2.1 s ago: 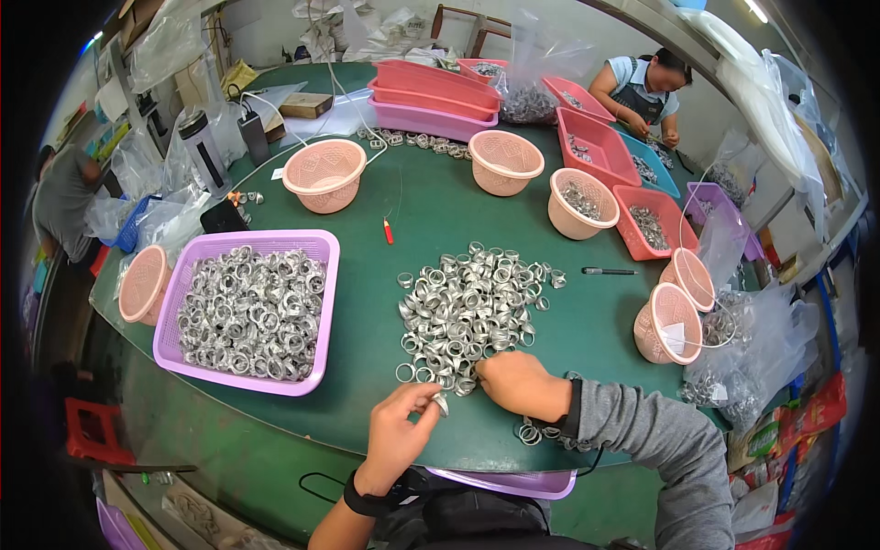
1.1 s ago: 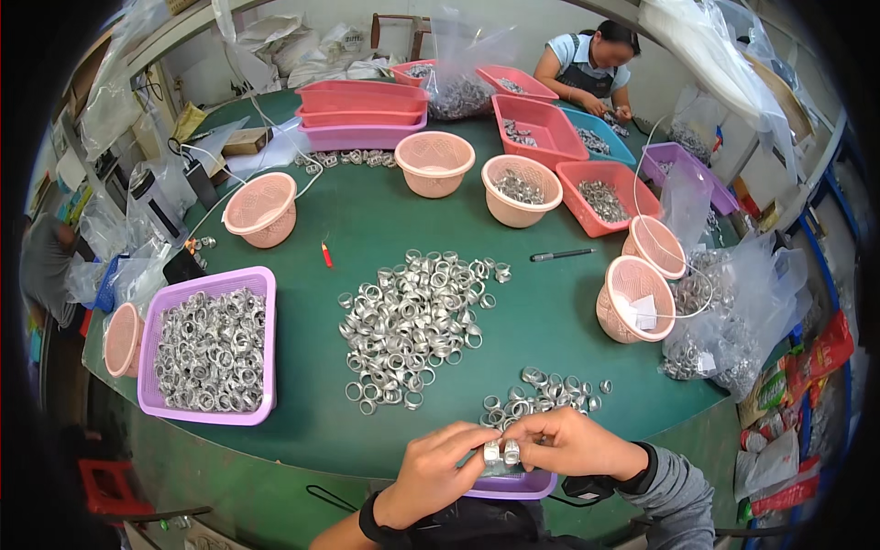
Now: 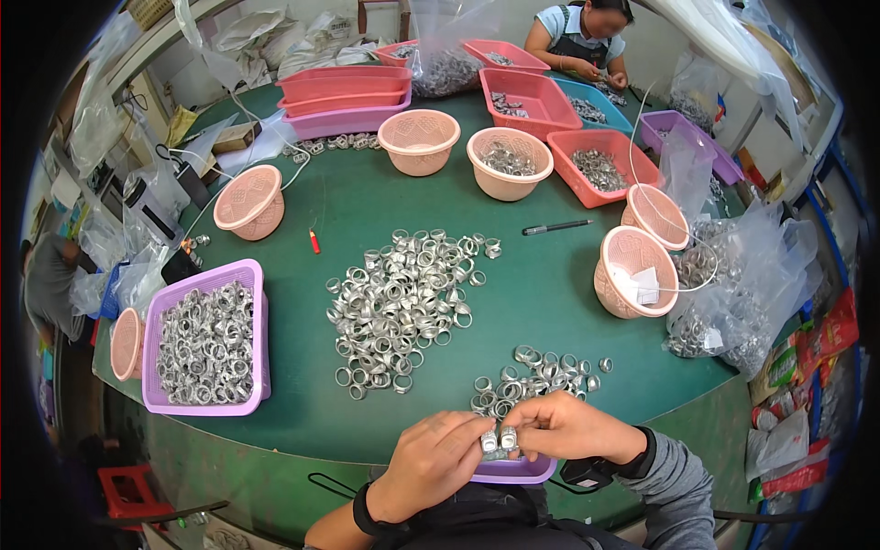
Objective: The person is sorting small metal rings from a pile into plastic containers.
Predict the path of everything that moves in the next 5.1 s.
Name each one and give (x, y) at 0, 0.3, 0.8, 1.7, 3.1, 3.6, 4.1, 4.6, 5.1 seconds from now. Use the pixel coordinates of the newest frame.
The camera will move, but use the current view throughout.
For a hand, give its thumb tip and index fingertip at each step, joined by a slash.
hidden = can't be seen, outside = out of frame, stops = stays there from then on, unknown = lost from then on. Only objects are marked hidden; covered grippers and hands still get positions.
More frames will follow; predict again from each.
silver metal ring: (488, 441) (404, 450) (195, 323) hidden hidden hidden hidden hidden hidden
silver metal ring: (507, 439) (547, 475) (541, 477) (591, 465) hidden hidden hidden hidden hidden
silver metal ring: hidden hidden hidden hidden (410, 417) (469, 464) (489, 463) stops
silver metal ring: hidden hidden hidden hidden (438, 391) (486, 465) (506, 465) stops
left hand: (476, 435)/(491, 423) (403, 448)/(401, 437) (209, 332)/(206, 335) (450, 483)/(460, 463) (410, 433)/(410, 429) (460, 481)/(470, 470) (485, 481)/(488, 470) stops
right hand: (511, 441)/(500, 443) (548, 476)/(532, 481) (544, 474)/(537, 479) (595, 461)/(583, 458) (451, 390)/(448, 384) (487, 464)/(475, 451) (509, 464)/(497, 453) (517, 465)/(507, 455) (510, 469)/(498, 461)

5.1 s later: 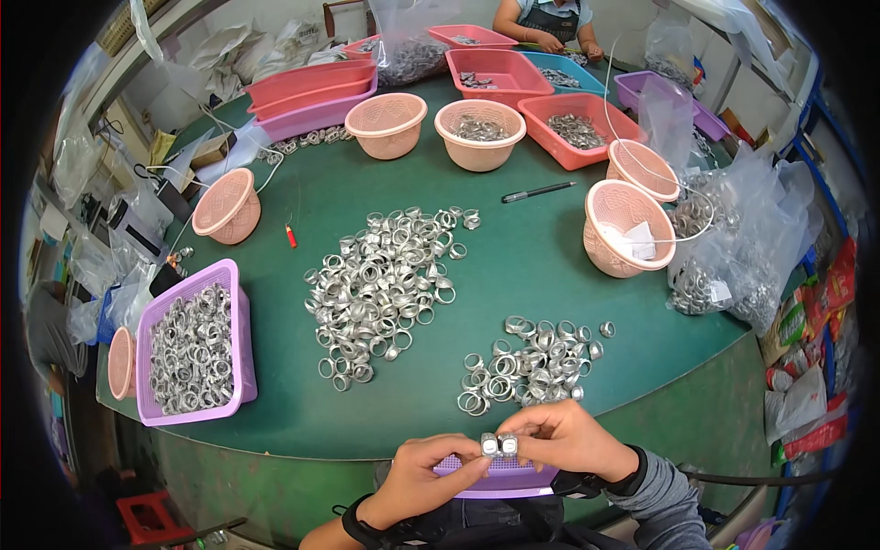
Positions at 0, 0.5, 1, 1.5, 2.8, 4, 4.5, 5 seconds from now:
silver metal ring: (490, 444) (433, 407) (477, 82) hidden hidden hidden hidden hidden
silver metal ring: (509, 444) (566, 355) hidden hidden hidden hidden hidden hidden
silver metal ring: hidden hidden hidden hidden (399, 402) (488, 389) hidden hidden
silver metal ring: hidden hidden hidden hidden (441, 328) (545, 361) hidden hidden
silver metal ring: hidden hidden hidden hidden hidden hidden (393, 373) (432, 401)
left hand: (484, 465)/(486, 455) (428, 425)/(427, 417) (465, 86)/(456, 92) (400, 373)/(393, 344) (393, 399)/(403, 386) (488, 399)/(479, 389) (392, 397)/(390, 374) (409, 389)/(386, 385)
right hand: (509, 445)/(495, 436) (569, 364)/(568, 355) (616, 406)/(606, 405) (599, 423)/(592, 420) (444, 322)/(438, 326) (554, 367)/(547, 354) (439, 346)/(447, 334) (468, 363)/(464, 357)

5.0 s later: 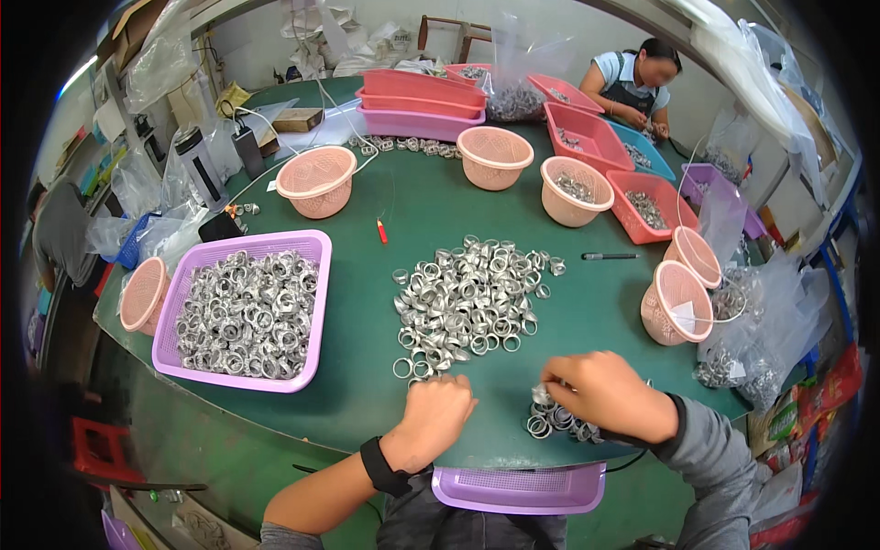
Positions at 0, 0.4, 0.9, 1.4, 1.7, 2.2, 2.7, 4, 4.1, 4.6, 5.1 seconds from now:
silver metal ring: (508, 419) (557, 448) (570, 448) (561, 415) hidden hidden hidden hidden hidden hidden hidden
silver metal ring: (540, 393) (577, 448) (590, 448) (612, 400) hidden hidden hidden hidden hidden hidden hidden
silver metal ring: hidden hidden hidden hidden hidden (474, 354) (531, 383) (566, 414) hidden hidden hidden
silver metal ring: hidden hidden hidden hidden hidden (535, 342) (599, 412) (621, 412) (617, 411) hidden hidden
left hand: (474, 406)/(453, 399) (550, 464)/(559, 432) (560, 459)/(569, 432) (556, 427)/(553, 405) (477, 374)/(469, 362) (473, 349)/(474, 344) (526, 380)/(525, 394) (566, 413)/(539, 421) (521, 413)/(504, 407) (459, 388)/(454, 387) (459, 407)/(449, 407)
right hand: (554, 389)/(549, 384) (586, 442)/(577, 429) (608, 437)/(604, 424) (619, 404)/(622, 397) (590, 397)/(590, 383) (545, 343)/(549, 341) (604, 410)/(601, 398) (617, 421)/(621, 409) (617, 420)/(621, 408) (554, 349)/(552, 346) (552, 349)/(553, 337)

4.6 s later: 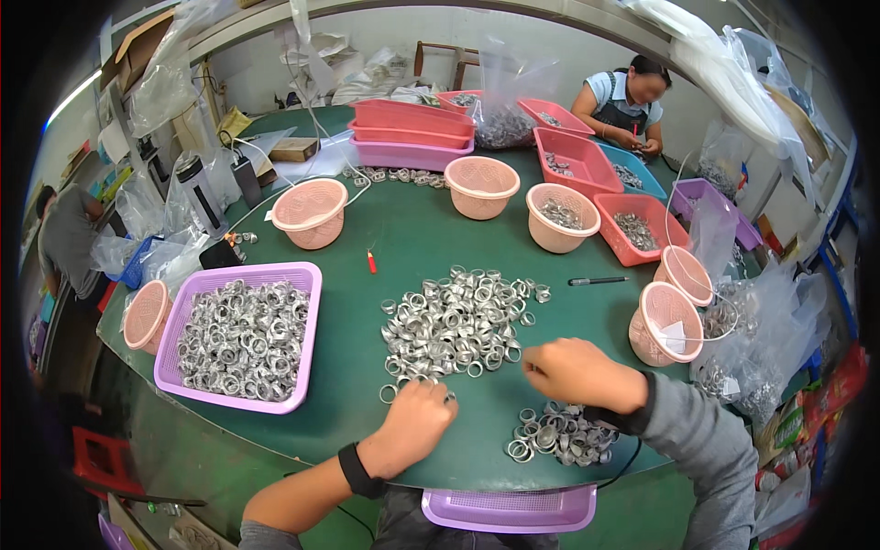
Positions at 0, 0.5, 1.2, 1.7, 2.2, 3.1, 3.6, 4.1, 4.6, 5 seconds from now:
silver metal ring: (450, 397) (447, 411) (548, 473) (557, 427) hidden hidden hidden hidden hidden hidden
silver metal ring: hidden (525, 374) (564, 474) (611, 424) hidden hidden hidden hidden hidden hidden
silver metal ring: hidden hidden hidden hidden hidden hidden hidden (507, 466) (512, 473) (564, 441)
silver metal ring: hidden hidden hidden hidden hidden hidden (521, 334) (544, 459) (526, 471) (624, 417)
left hand: (447, 412)/(442, 410) (446, 430)/(436, 430) (538, 494)/(542, 481) (549, 447)/(552, 436) (440, 419)/(443, 398) (492, 404)/(494, 384) (478, 408)/(482, 386) (503, 481)/(516, 441) (511, 488)/(512, 465) (558, 448)/(563, 434)
right hand: (538, 374)/(538, 371) (537, 374)/(538, 362) (566, 477)/(564, 465) (618, 431)/(619, 419) (615, 432)/(613, 420) (545, 343)/(551, 337) (531, 344)/(528, 340) (546, 456)/(530, 455) (532, 464)/(518, 463) (635, 415)/(632, 409)

